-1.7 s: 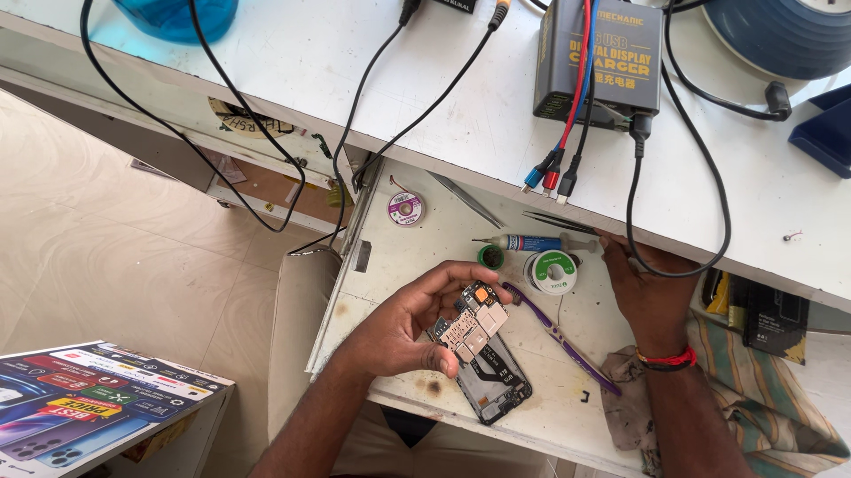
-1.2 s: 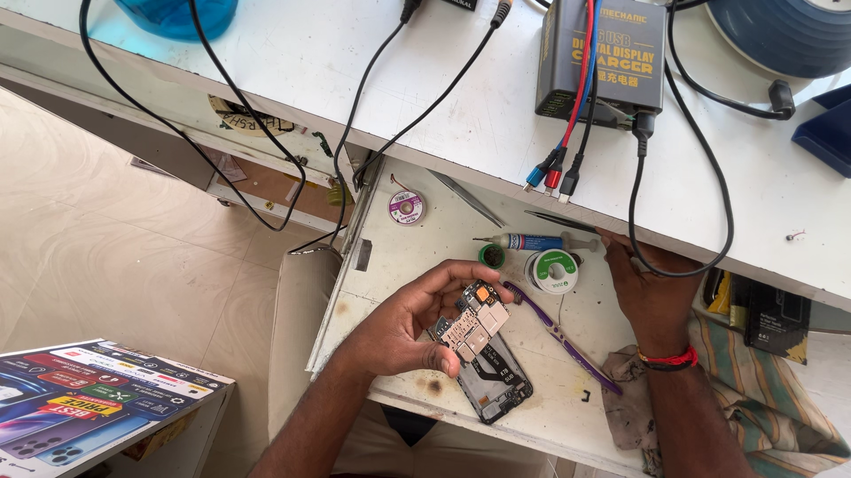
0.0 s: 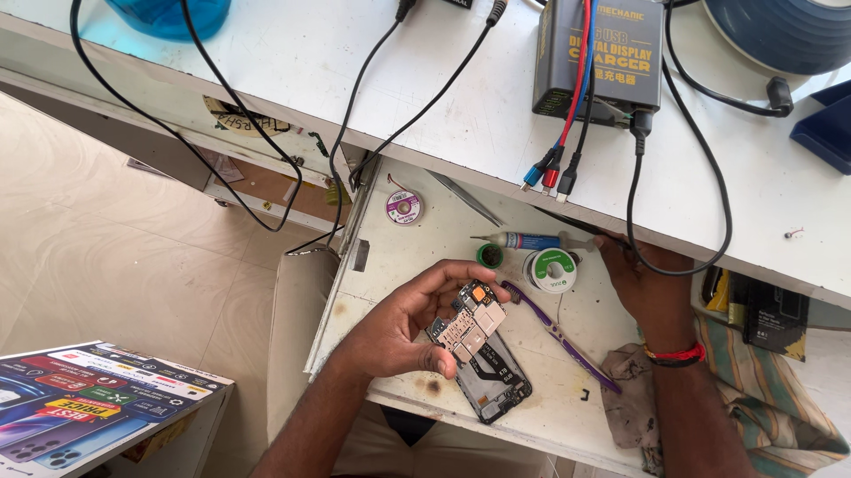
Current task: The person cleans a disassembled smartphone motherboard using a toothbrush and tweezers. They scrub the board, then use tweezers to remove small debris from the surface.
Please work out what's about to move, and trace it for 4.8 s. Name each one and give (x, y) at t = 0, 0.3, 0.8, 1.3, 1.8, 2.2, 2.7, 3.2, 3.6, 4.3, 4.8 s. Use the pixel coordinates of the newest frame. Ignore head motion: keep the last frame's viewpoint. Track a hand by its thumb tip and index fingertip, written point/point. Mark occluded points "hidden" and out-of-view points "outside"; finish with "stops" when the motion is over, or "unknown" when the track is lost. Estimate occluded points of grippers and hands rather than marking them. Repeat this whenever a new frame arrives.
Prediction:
left hand: (446, 371)/(487, 274) (444, 371)/(485, 271) (444, 353)/(480, 264) (445, 352)/(480, 267) (447, 352)/(482, 267) (444, 355)/(481, 268) stops
right hand: (601, 239)/(607, 228) (626, 233)/(641, 223) (660, 232)/(675, 227) (740, 231)/(735, 219) (711, 230)/(745, 217) (679, 229)/(719, 213) (660, 232)/(683, 219) (642, 227)/(638, 229) (631, 226)/(633, 224) (630, 228)/(621, 244) (634, 230)/(622, 248)

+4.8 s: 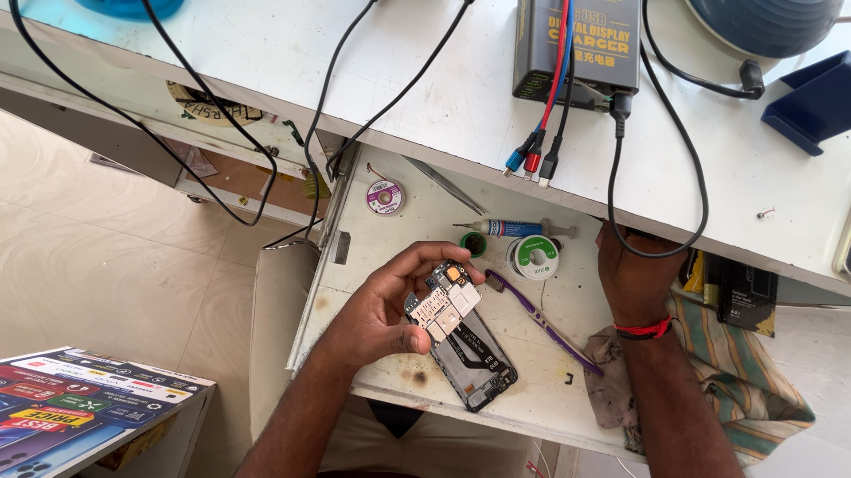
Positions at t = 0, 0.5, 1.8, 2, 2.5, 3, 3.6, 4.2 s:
black tweezers: hidden hidden (610, 269) (616, 251) (605, 238) hidden hidden hidden
right hand: (615, 214)/(604, 232) (602, 217)/(612, 210) (571, 271)/(602, 291) (594, 245)/(604, 258) (630, 224)/(635, 216) (678, 215)/(696, 200) (692, 213)/(709, 200) (683, 210)/(708, 199)

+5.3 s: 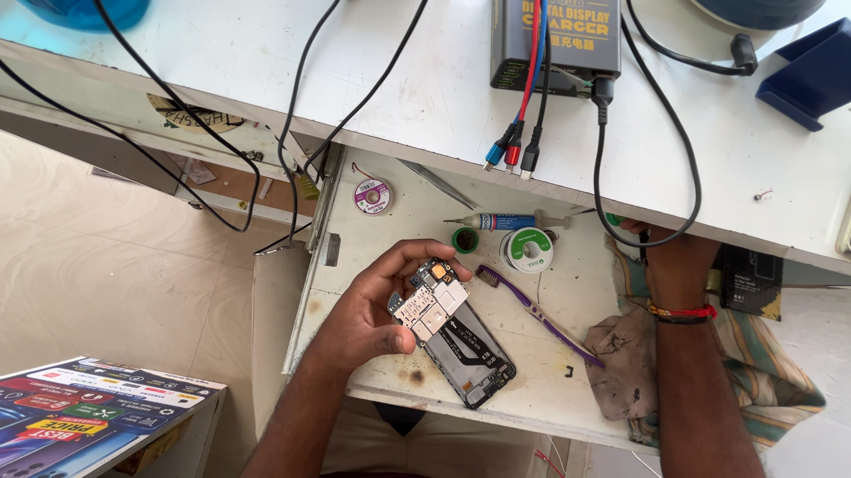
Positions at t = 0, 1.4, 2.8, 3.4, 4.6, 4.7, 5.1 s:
right hand: (659, 196)/(666, 183) (679, 193)/(663, 203) (646, 195)/(627, 211) (655, 192)/(642, 200) (699, 199)/(660, 193) (693, 199)/(656, 194) (701, 200)/(661, 203)

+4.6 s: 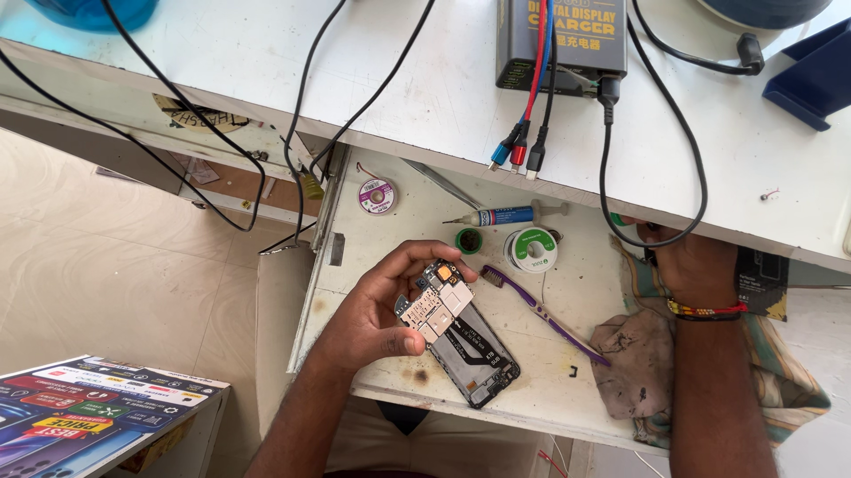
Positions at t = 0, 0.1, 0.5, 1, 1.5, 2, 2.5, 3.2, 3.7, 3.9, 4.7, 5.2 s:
right hand: (704, 198)/(664, 192) (697, 198)/(660, 193) (705, 199)/(665, 203) (703, 213)/(667, 203) (650, 216)/(641, 212) (682, 215)/(658, 211) (684, 207)/(648, 216) (666, 199)/(635, 209) (637, 205)/(642, 195) (646, 205)/(644, 197) (701, 192)/(684, 184) (667, 194)/(667, 190)

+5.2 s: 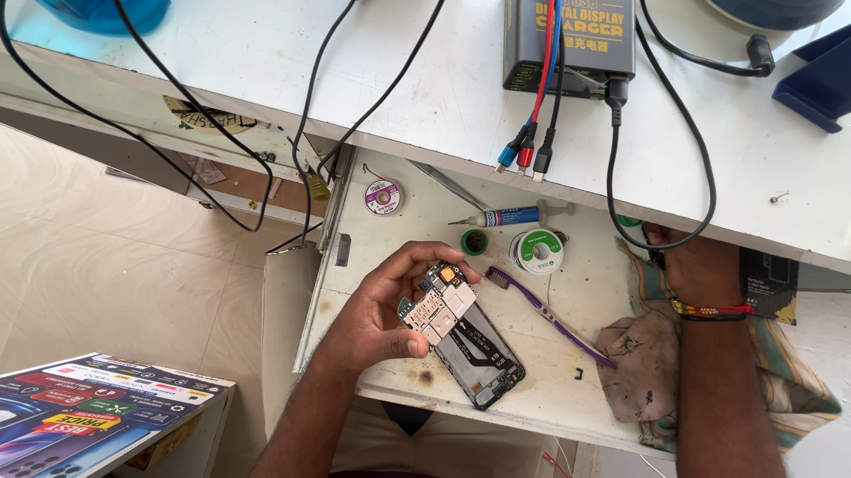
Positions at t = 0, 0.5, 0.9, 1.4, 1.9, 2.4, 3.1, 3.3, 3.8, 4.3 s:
smartphone motherboard: (439, 301) (437, 302) (437, 304) (438, 304) (437, 306) (450, 310) (455, 295) (457, 296) stops
black tweezers: hidden hidden hidden hidden hidden (594, 229) (530, 277) (535, 277) (509, 317) (507, 308)
left hand: (420, 348)/(457, 259) (419, 347)/(455, 258) (421, 348)/(455, 259) (421, 347)/(455, 259) (422, 350)/(456, 257) (445, 370)/(470, 257) (458, 356)/(467, 249) (460, 359)/(468, 252) (466, 359)/(473, 256) (468, 360)/(471, 258)
right hand: (672, 194)/(672, 190) (657, 203)/(667, 193) (721, 193)/(691, 190) (700, 193)/(680, 197) (680, 199)/(668, 194) (650, 224)/(658, 200) (594, 264)/(595, 254) (599, 261)/(600, 252) (546, 306)/(543, 289) (533, 319)/(538, 303)

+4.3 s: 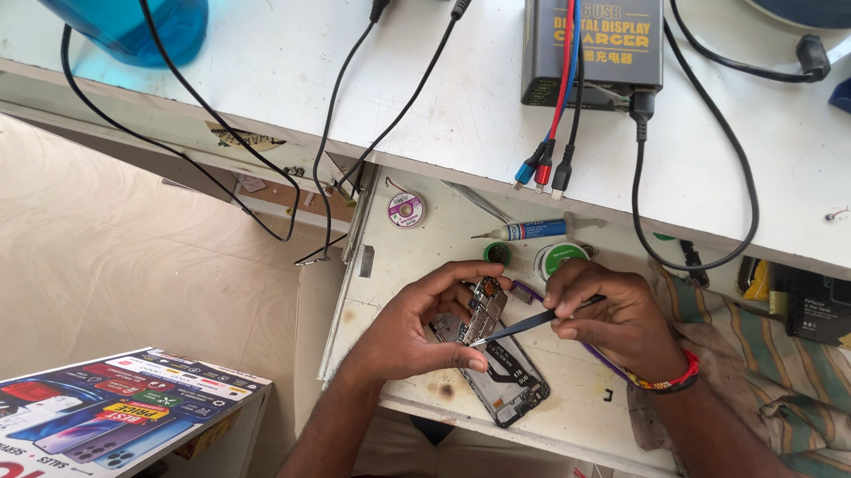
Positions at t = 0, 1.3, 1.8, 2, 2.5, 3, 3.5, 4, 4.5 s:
smartphone motherboard: (484, 312) (478, 297) (474, 291) (474, 291) (474, 293) (483, 298) (486, 300) stops
black tweezers: (535, 321) (560, 313) (562, 316) (561, 316) (561, 315) (576, 309) (596, 301) (591, 311) (587, 316)
left hand: (489, 375)/(496, 270) (487, 353)/(487, 248) (486, 347)/(479, 246) (486, 349)/(480, 248) (485, 352)/(481, 251) (489, 351)/(490, 252) (490, 351)/(488, 258) (492, 339)/(493, 261) (491, 332)/(495, 267)
right hand: (562, 333)/(567, 317) (538, 335)/(532, 312) (535, 320)/(524, 294) (536, 319)/(524, 291) (535, 319)/(526, 293) (543, 308)/(537, 285) (574, 307)/(566, 288) (565, 314)/(564, 287) (562, 314)/(558, 293)

